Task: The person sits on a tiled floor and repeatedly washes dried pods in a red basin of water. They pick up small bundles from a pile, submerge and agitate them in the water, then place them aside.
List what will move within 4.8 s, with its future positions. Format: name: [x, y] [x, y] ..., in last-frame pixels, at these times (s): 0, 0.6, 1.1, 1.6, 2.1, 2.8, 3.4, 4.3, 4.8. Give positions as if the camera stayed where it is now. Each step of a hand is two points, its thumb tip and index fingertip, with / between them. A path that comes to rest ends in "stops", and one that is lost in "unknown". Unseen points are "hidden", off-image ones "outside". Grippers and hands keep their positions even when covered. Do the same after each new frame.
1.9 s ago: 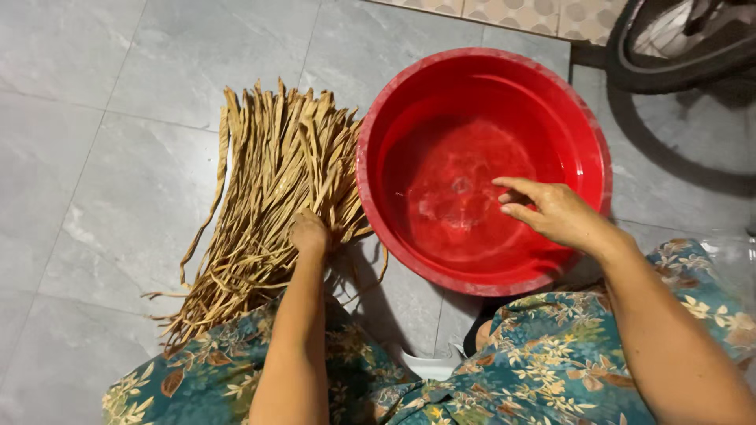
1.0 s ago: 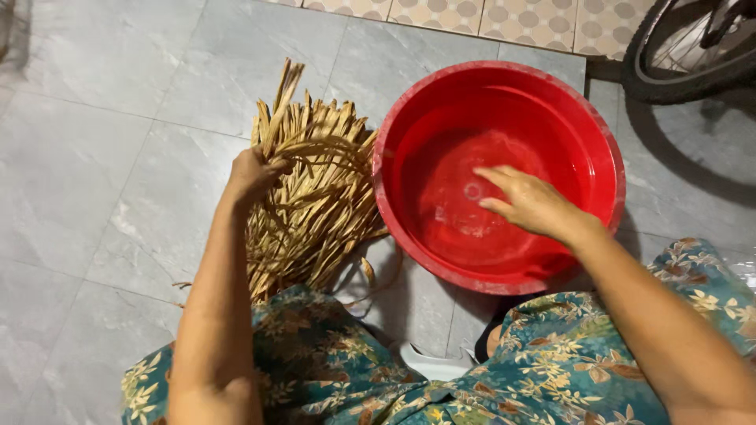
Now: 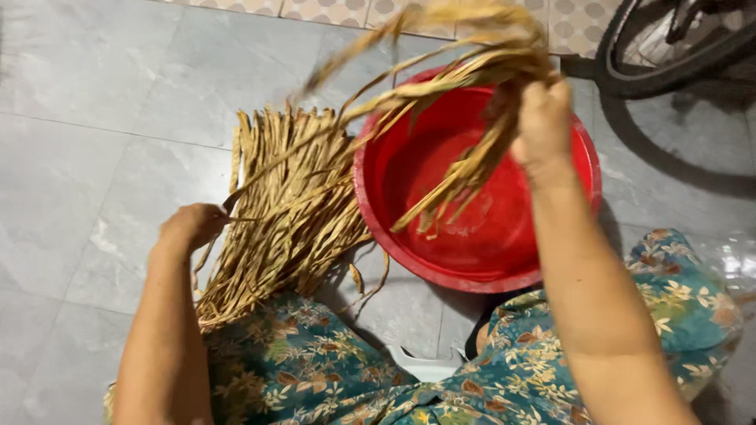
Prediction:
bundle of dried tan pods: [490, 65] [496, 160] [486, 163] [481, 156] [475, 153] [481, 139] [482, 145] [453, 154] [473, 157]
left hand: [232, 219]/[228, 214] [362, 205]/[364, 190] [450, 232]/[437, 234] [427, 192]/[438, 171] [450, 214]/[457, 221] [462, 183]/[475, 195] [459, 186]/[464, 200] [425, 191]/[426, 195] [444, 200]/[451, 215]
right hand: [519, 85]/[506, 65] [516, 184]/[531, 192] [470, 203]/[473, 206] [469, 222]/[467, 226] [463, 217]/[463, 217] [455, 182]/[444, 189] [490, 184]/[471, 192] [468, 201]/[461, 204] [427, 212]/[423, 206]

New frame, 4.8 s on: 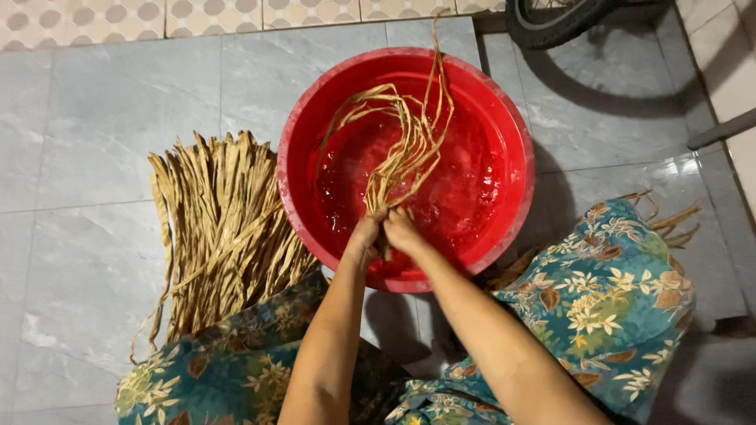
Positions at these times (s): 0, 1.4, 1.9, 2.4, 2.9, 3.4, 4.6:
bundle of dried tan pods: [408, 148] [394, 177] [360, 179] [378, 179] [318, 183] [286, 158] [364, 153]
left hand: [389, 198]/[399, 211] [375, 242]/[372, 258] [274, 215]/[293, 221] [385, 254]/[374, 265] [202, 235]/[230, 247] [264, 196]/[263, 213] [359, 175]/[362, 169]
right hand: [376, 212]/[371, 207] [355, 197]/[347, 199] [487, 146]/[469, 161] [362, 201]/[359, 201] [492, 147]/[479, 152] [358, 226]/[345, 193] [422, 131]/[397, 147]

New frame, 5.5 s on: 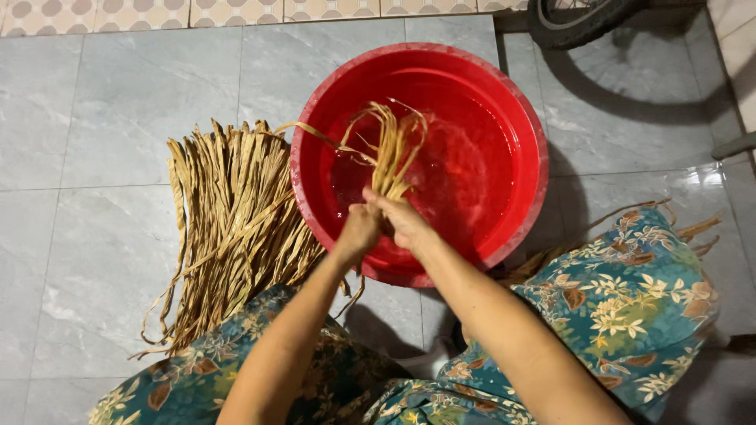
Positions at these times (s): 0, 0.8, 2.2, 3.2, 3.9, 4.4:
bundle of dried tan pods: [387, 159] [393, 178] [395, 237] [441, 258] [412, 239] [439, 226]
left hand: [378, 192]/[384, 212] [311, 228]/[324, 224] [410, 324]/[396, 337] [446, 412]/[431, 410] [431, 378]/[416, 335] [457, 372]/[485, 374]
right hand: [366, 184]/[362, 190] [539, 122]/[499, 132] [373, 259]/[369, 254] [411, 295]/[396, 289] [388, 360]/[383, 342] [446, 375]/[440, 346]

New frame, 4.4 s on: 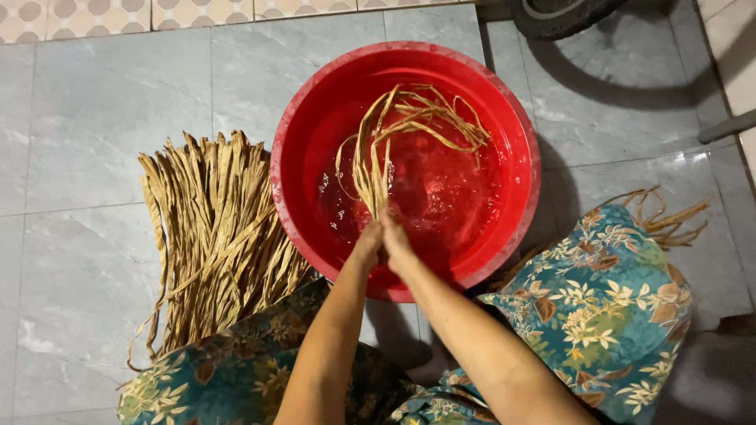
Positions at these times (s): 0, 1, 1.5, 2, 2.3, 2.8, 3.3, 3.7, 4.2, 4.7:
bundle of dried tan pods: [378, 136] [365, 142] [376, 159] [390, 186] [366, 136] [400, 193] [355, 131] [376, 121] stops
left hand: [388, 196]/[404, 203] [388, 211]/[392, 224] [414, 240]/[409, 242] [319, 242]/[315, 229] [337, 192]/[345, 196] [350, 232]/[364, 218] [370, 197]/[373, 193] [375, 221]/[358, 206] [386, 204]/[382, 215] [396, 226]/[385, 227]
right hand: [384, 198]/[388, 204] [385, 201]/[377, 205] [377, 198]/[371, 204] [474, 114]/[451, 120] [374, 143]/[352, 171] [456, 125]/[441, 128] [375, 168]/[370, 180] [403, 183]/[402, 182] [377, 207]/[374, 211] [381, 240]/[372, 237]

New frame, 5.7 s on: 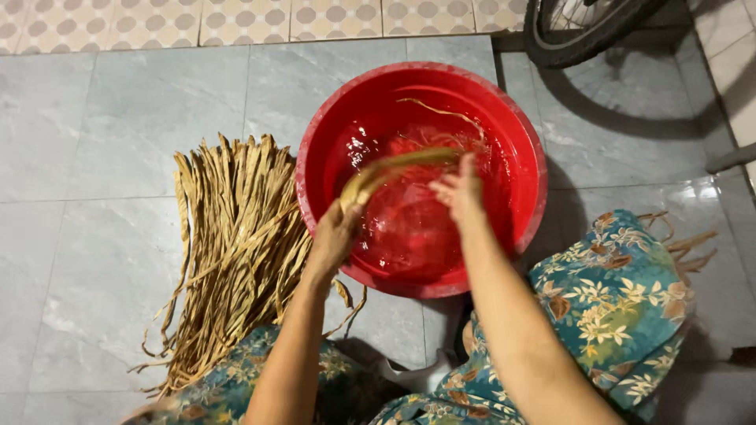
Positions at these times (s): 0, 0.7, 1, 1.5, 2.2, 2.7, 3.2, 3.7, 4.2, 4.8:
bundle of dried tan pods: [396, 163] [398, 153] [402, 160] [484, 156] outside [622, 267] hidden hidden hidden hidden
bundle of dried tan pods: hidden hidden hidden hidden hidden hidden hidden [272, 243] [227, 224] [269, 232]
left hand: [356, 211]/[358, 213] [409, 222]/[397, 223] [404, 204]/[406, 213] [366, 172]/[378, 168] [346, 194]/[348, 190] [300, 175]/[304, 167] [262, 247]/[229, 236] [264, 251]/[264, 255] [226, 240]/[221, 237] [257, 250]/[252, 238]
right hand: [475, 142]/[455, 152] [412, 215]/[405, 210] [383, 252]/[387, 253] [602, 144]/[579, 143] outside [515, 305]/[514, 297] [573, 127]/[568, 100] [446, 192]/[440, 174] [447, 208]/[439, 189] [290, 236]/[272, 200]

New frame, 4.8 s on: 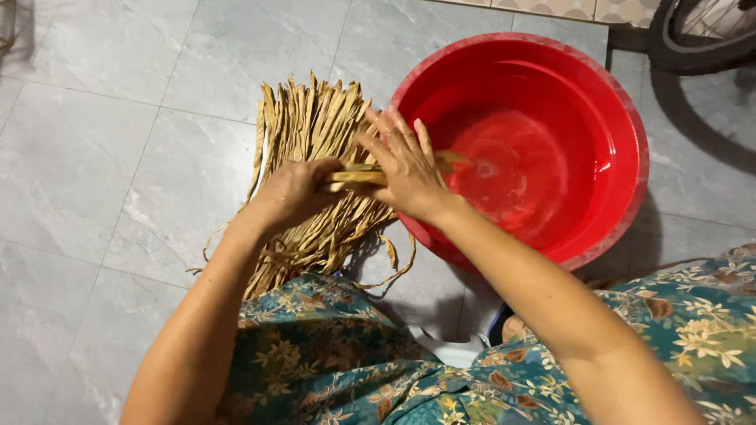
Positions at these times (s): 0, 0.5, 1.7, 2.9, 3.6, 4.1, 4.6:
bundle of dried tan pods: [354, 177] [472, 71] [516, 151] [515, 164] [476, 142] [492, 200] [450, 150]
left hand: [340, 191]/[337, 179] [240, 202]/[236, 199] [454, 212]/[443, 186] [495, 237]/[478, 256] [432, 186]/[432, 200] [431, 209]/[425, 233] [431, 193]/[430, 201]
right hand: [370, 187]/[366, 147] [518, 101]/[507, 88] [490, 189]/[501, 187] [489, 175]/[484, 179] [470, 151]/[440, 164] [548, 157]/[532, 159] [451, 159]/[429, 171]

